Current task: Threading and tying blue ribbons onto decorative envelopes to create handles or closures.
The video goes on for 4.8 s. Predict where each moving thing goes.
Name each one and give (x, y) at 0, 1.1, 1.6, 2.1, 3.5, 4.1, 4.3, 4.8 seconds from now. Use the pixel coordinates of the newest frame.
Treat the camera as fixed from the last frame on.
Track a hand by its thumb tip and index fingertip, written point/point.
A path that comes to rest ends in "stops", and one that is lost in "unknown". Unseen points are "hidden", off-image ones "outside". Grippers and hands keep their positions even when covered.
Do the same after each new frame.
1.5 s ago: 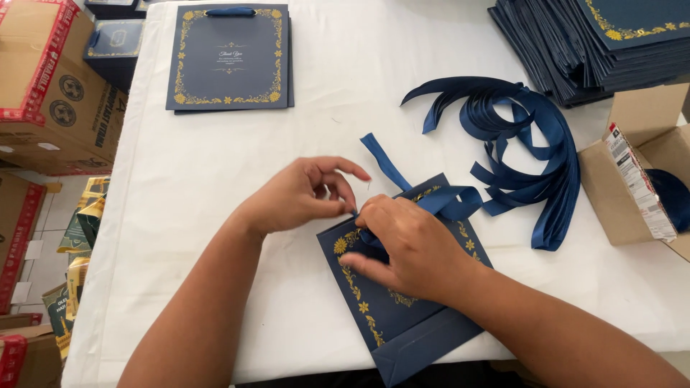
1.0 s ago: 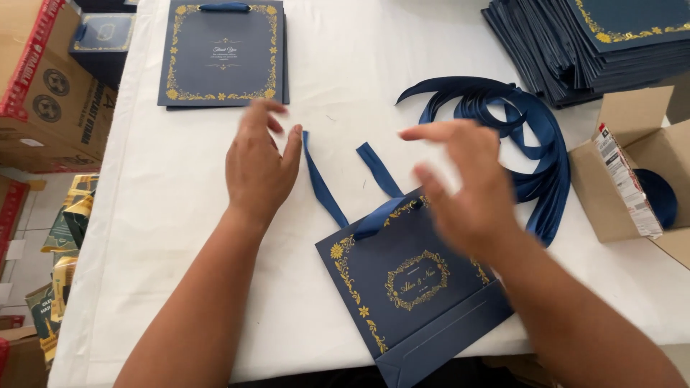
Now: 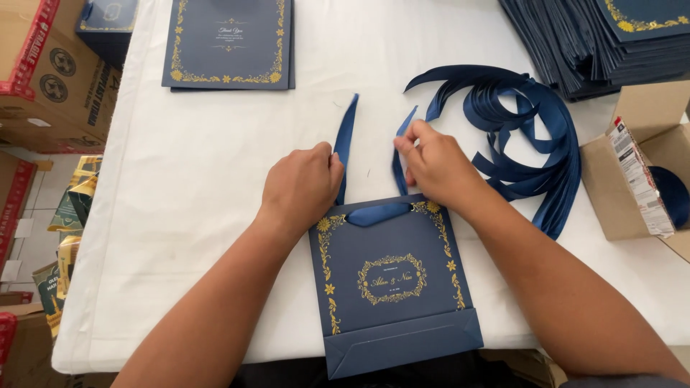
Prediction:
navy paper gift bag with gold floral border: (394, 285) (389, 283) (389, 283) (389, 283) (389, 283) (378, 280) (380, 274) (385, 255)
blue satin ribbon: (375, 210) (360, 190) (362, 184) (362, 181) (359, 183) (356, 178) (354, 179) (355, 166)
left hand: (331, 156)/(322, 172) (332, 133)/(338, 130) (357, 157)/(365, 168) (340, 150)/(355, 170) (349, 140)/(358, 144) (312, 118)/(325, 116) (306, 117)/(318, 117) (342, 134)/(345, 134)
right hand: (396, 137)/(405, 154) (369, 146)/(366, 139) (358, 155)/(370, 156) (350, 156)/(347, 158) (361, 173)/(356, 173) (357, 184)/(363, 160) (360, 173)/(362, 159) (359, 157)/(367, 165)

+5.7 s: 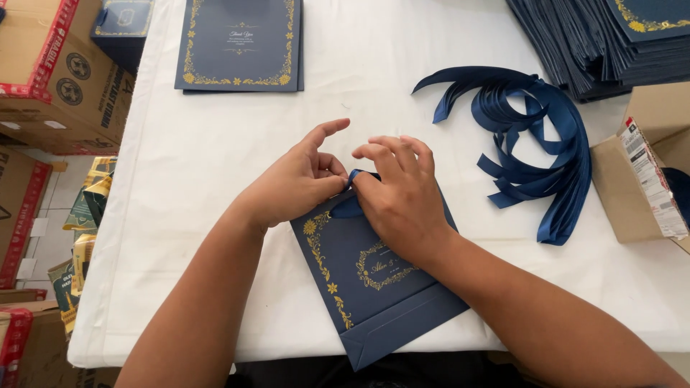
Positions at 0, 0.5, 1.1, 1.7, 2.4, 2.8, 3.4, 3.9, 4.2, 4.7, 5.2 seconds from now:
navy paper gift bag with gold floral border: (383, 269) (394, 271) (393, 268) (394, 261) (393, 260) (393, 260) (393, 260) (404, 265) (403, 275) stops
blue satin ribbon: (354, 189) (357, 186) (366, 183) (368, 179) (370, 178) (369, 177) (370, 177) (371, 179) (375, 180) stops
left hand: (344, 184)/(343, 126) (351, 176)/(343, 93) (355, 173)/(363, 97) (360, 169)/(356, 89) (365, 153)/(359, 121) (365, 155)/(366, 156) (362, 154)/(361, 156) (358, 157)/(358, 159) (361, 156)/(359, 159) (357, 155)/(357, 158) (356, 152)/(356, 153)
right hand: (356, 175)/(358, 183) (367, 181)/(366, 187) (382, 167)/(377, 182) (368, 165)/(380, 173) (380, 156)/(374, 152) (378, 157)/(379, 152) (376, 160)/(368, 160) (376, 159)/(370, 161) (382, 156)/(372, 161) (377, 162)/(374, 160) (376, 152)/(369, 154)

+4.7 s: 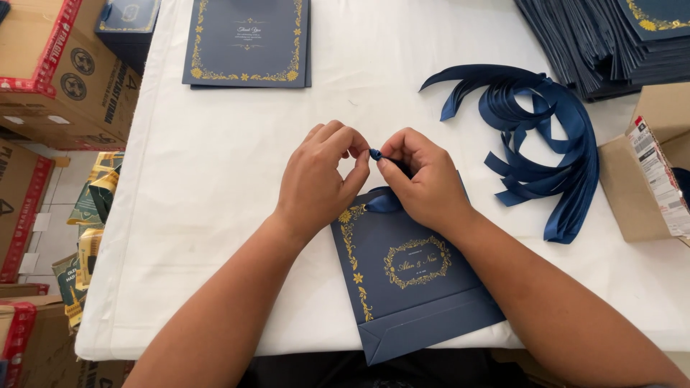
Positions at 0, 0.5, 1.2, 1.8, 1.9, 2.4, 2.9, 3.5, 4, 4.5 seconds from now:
blue satin ribbon: (382, 176) (382, 173) (384, 174) (383, 183) (383, 184) (376, 191) (377, 193) (378, 186) (382, 186) (383, 191)
left hand: (364, 153)/(364, 155) (363, 150)/(363, 151) (362, 149)/(360, 154) (370, 166)/(376, 154) (368, 168)/(374, 155) (358, 178)/(359, 170) (362, 180)/(367, 171) (362, 174)/(369, 151) (355, 162)/(361, 158) (369, 155)/(373, 158)
right hand: (384, 160)/(381, 158) (383, 150)/(375, 152) (379, 154)/(376, 154) (385, 154)/(378, 165) (387, 162)/(380, 165) (378, 170)/(375, 175) (378, 169)/(376, 174) (376, 163)/(373, 162) stops

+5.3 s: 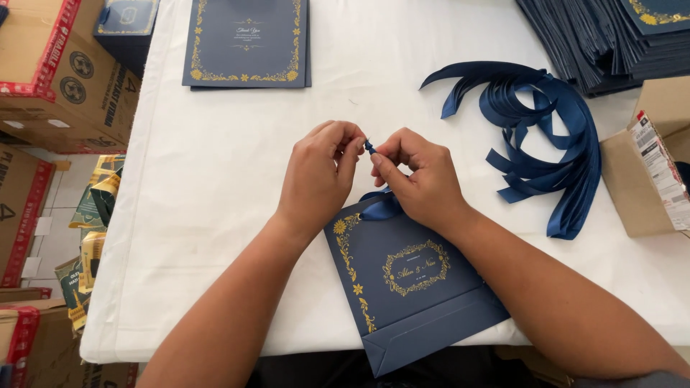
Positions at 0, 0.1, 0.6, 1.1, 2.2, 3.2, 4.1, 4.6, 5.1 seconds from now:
navy paper gift bag with gold floral border: (415, 274) (415, 274) (415, 274) (415, 274) (415, 274) (415, 274) (415, 274) (415, 274) (452, 275)
blue satin ribbon: (379, 189) (380, 188) (381, 194) (382, 188) (384, 189) (382, 183) (383, 187) (380, 189) (505, 179)
left hand: (357, 139)/(362, 144) (363, 142)/(365, 145) (371, 145)/(372, 148) (371, 145)/(374, 146) (370, 155)/(373, 153) (366, 157)/(369, 146) (365, 173)/(369, 165) (360, 170)/(364, 162) (409, 239)/(389, 223)
right hand: (373, 155)/(374, 163) (379, 154)/(377, 161) (378, 150)/(374, 156) (375, 151)/(371, 156) (375, 159)/(384, 162) (380, 155)/(377, 157) (374, 171)/(376, 174) (370, 167)/(372, 173) (575, 82)/(578, 86)

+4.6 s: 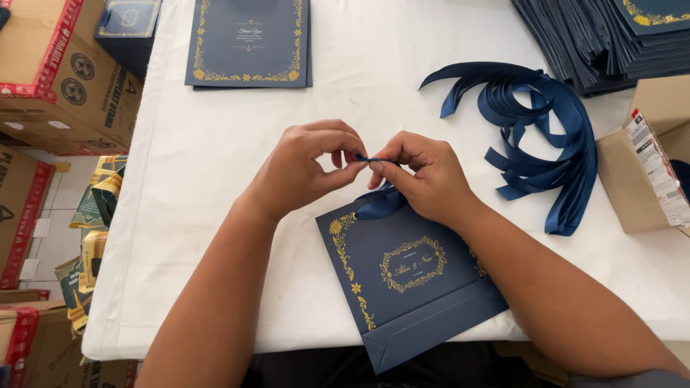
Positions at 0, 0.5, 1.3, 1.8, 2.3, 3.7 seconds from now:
navy paper gift bag with gold floral border: (412, 271) (451, 262) (495, 262) (475, 273) (457, 182) (236, 28)
blue satin ribbon: (381, 185) (505, 170) (464, 290) (483, 299) (417, 123) outside
left hand: (361, 166)/(365, 159) (410, 233)/(390, 216) (435, 374)/outside (460, 361)/(444, 326) (366, 157)/(353, 141) (347, 165)/(331, 118)
right hand: (370, 163)/(373, 169) (572, 73)/(575, 78) (479, 382)/(510, 314) (554, 377)/(530, 254) (567, 255)/(547, 205) (215, 78)/(213, 35)

